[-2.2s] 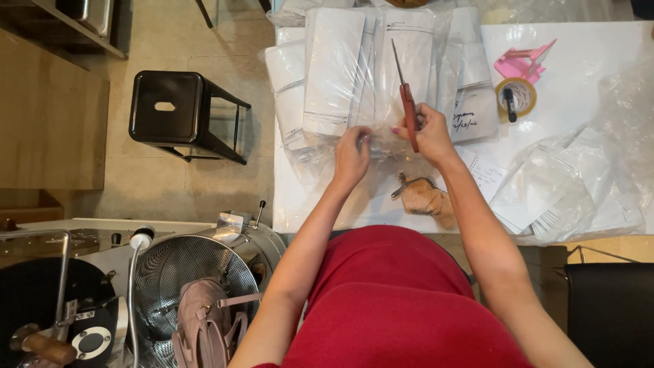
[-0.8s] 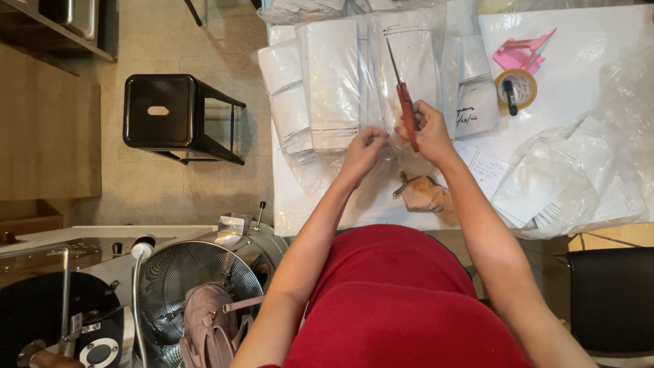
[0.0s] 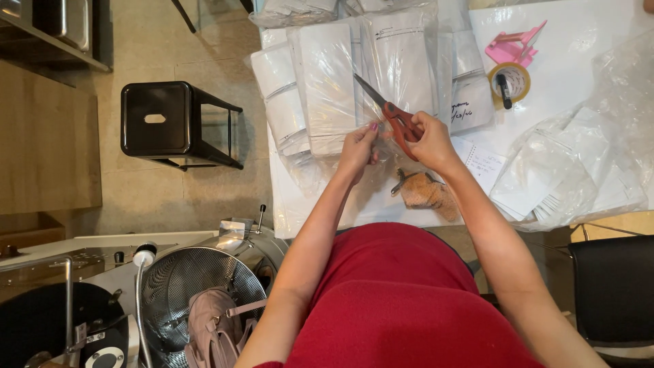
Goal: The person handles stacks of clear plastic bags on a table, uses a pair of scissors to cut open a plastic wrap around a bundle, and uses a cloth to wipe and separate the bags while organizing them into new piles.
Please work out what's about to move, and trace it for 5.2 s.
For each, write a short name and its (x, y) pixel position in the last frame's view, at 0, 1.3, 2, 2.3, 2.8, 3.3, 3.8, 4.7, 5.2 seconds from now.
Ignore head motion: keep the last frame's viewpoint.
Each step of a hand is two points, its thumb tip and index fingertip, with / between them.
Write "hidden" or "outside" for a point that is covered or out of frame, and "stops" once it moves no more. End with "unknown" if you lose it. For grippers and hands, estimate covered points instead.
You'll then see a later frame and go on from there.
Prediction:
red-handled scissors: (391, 113) (428, 145) (430, 147) (472, 164) (429, 148) (428, 156) (491, 158) (464, 185) (464, 185)
plastic-wrapped bundle of white bags: (364, 84) (367, 86) (367, 86) (367, 87) (367, 85) (366, 87) (365, 90) (362, 95) (358, 96)
left hand: (380, 122)/(385, 126) (387, 150)/(381, 122) (386, 151)/(380, 123) (388, 143)/(380, 123) (385, 147)/(378, 123) (386, 158)/(375, 124) (388, 187)/(382, 178) (342, 181)/(341, 183) (353, 184)/(353, 173)
right hand: (396, 143)/(406, 130) (444, 159)/(449, 161) (451, 163)/(448, 162) (492, 181)/(509, 175) (445, 165)/(454, 167) (445, 176)/(445, 172) (480, 176)/(488, 182) (378, 170)/(382, 165) (392, 156)/(394, 157)

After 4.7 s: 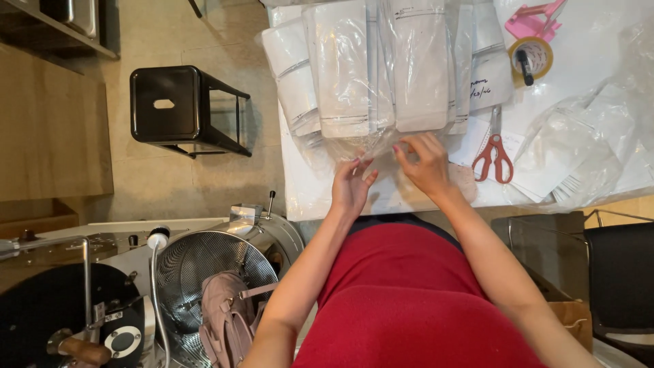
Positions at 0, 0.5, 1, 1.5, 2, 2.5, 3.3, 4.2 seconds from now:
left hand: (358, 159)/(357, 160) (371, 159)/(370, 149) (397, 143)/(389, 124) (394, 134)/(410, 99) (386, 140)/(410, 113) (379, 146)/(388, 123) (376, 135)/(383, 115) (383, 129)/(387, 127)
right hand: (396, 145)/(399, 140) (411, 129)/(413, 131) (423, 121)/(429, 124) (406, 123)/(398, 126) (462, 92)/(442, 88) (450, 76)/(449, 78) (392, 134)/(386, 111) (400, 130)/(402, 136)

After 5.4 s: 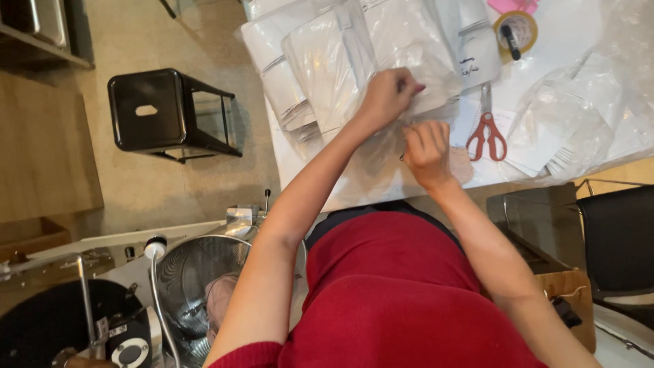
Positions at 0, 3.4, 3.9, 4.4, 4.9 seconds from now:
plastic-wrapped bundle of white bags: (373, 63) (402, 89) (383, 110) (371, 116) (367, 116)
left hand: (420, 86)/(413, 92) outside (330, 62)/(326, 68) (279, 42)/(305, 43) (297, 35)/(302, 8)
right hand: (410, 128)/(408, 136) (479, 37)/(467, 54) (405, 52)/(403, 56) (351, 56)/(350, 63) (333, 58)/(325, 64)

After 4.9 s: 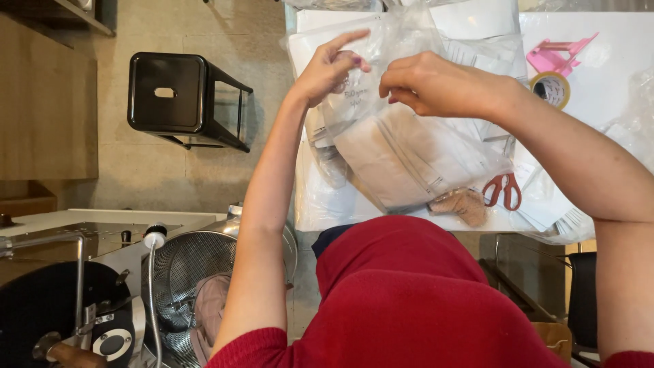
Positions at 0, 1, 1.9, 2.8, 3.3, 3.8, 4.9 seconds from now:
plastic-wrapped bundle of white bags: (414, 153) (410, 153) (405, 147) (405, 146) (416, 154) (469, 50) (437, 89)
left hand: (359, 62)/(368, 37) (371, 64)/(412, 37) (368, 61)/(407, 33) (370, 62)/(408, 26) (358, 121)/(348, 122) (398, 50)/(366, 57) (376, 151)/(375, 148)
right hand: (395, 94)/(386, 98) (400, 84)/(404, 87) (387, 69)/(389, 74) (396, 35)/(415, 0) (483, 76)/(491, 84) (585, 86)/(583, 93) (493, 153)/(499, 155)

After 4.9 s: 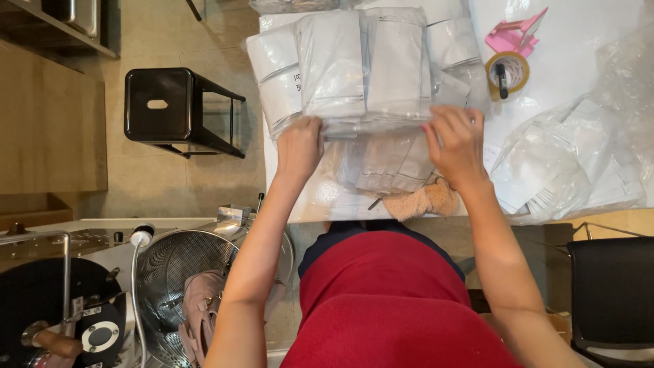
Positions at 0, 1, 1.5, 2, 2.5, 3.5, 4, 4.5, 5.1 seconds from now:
peach cloth with grey trim: (422, 201) (471, 140) (397, 88) (388, 78) (353, 28) (430, 104) (445, 96) (509, 81) (377, 74)
plastic-wrapped bundle of white bags: (364, 66) (363, 72) (363, 67) (362, 70) (360, 66) (355, 60) (360, 57) (302, 60) (319, 59)
left hand: (320, 133)/(319, 130) (470, 232)/(477, 181) (371, 135)/(374, 128) (374, 152)/(375, 148) (362, 164)/(377, 150) (375, 156)/(370, 129) (337, 100)/(328, 89) outside (359, 136)/(362, 140)
right hand: (423, 123)/(429, 126) (501, 148)/(477, 133) (372, 120)/(357, 96) (357, 96)/(343, 81) (301, 29)/(296, 11) (467, 61)/(438, 53) (461, 71)/(451, 60) (556, 61)/(527, 39) (366, 79)/(364, 85)

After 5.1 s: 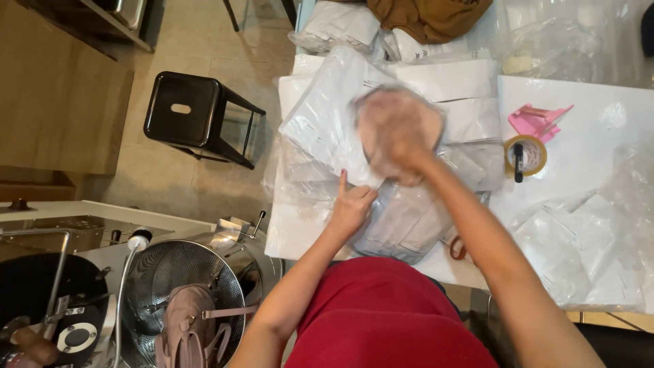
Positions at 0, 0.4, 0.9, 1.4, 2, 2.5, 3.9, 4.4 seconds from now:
peach cloth with grey trim: (399, 128) (340, 154) (374, 86) (395, 94) (388, 186) (443, 271) (457, 279) (482, 210)
plastic-wrapped bundle of white bags: (347, 118) (361, 111) (349, 117) (346, 113) (355, 111) (354, 121) stops
clear plastic pack of fanned white bags: (404, 220) (404, 220) (404, 220) (404, 220) (404, 220) (404, 220) (375, 236) (384, 236)
left hand: (372, 195)/(373, 198) (372, 206)/(367, 208) (373, 192)/(372, 194) (373, 195)/(374, 195) (369, 202)/(368, 202) (351, 235)/(329, 216) (333, 217)/(327, 197) (327, 228)/(325, 211)
right hand: (388, 135)/(385, 139) (324, 182)/(310, 169) (358, 86)/(369, 65) (383, 104)/(388, 83) (424, 179)/(420, 175) (417, 248)/(441, 230) (452, 255)/(458, 249) (480, 215)/(491, 204)

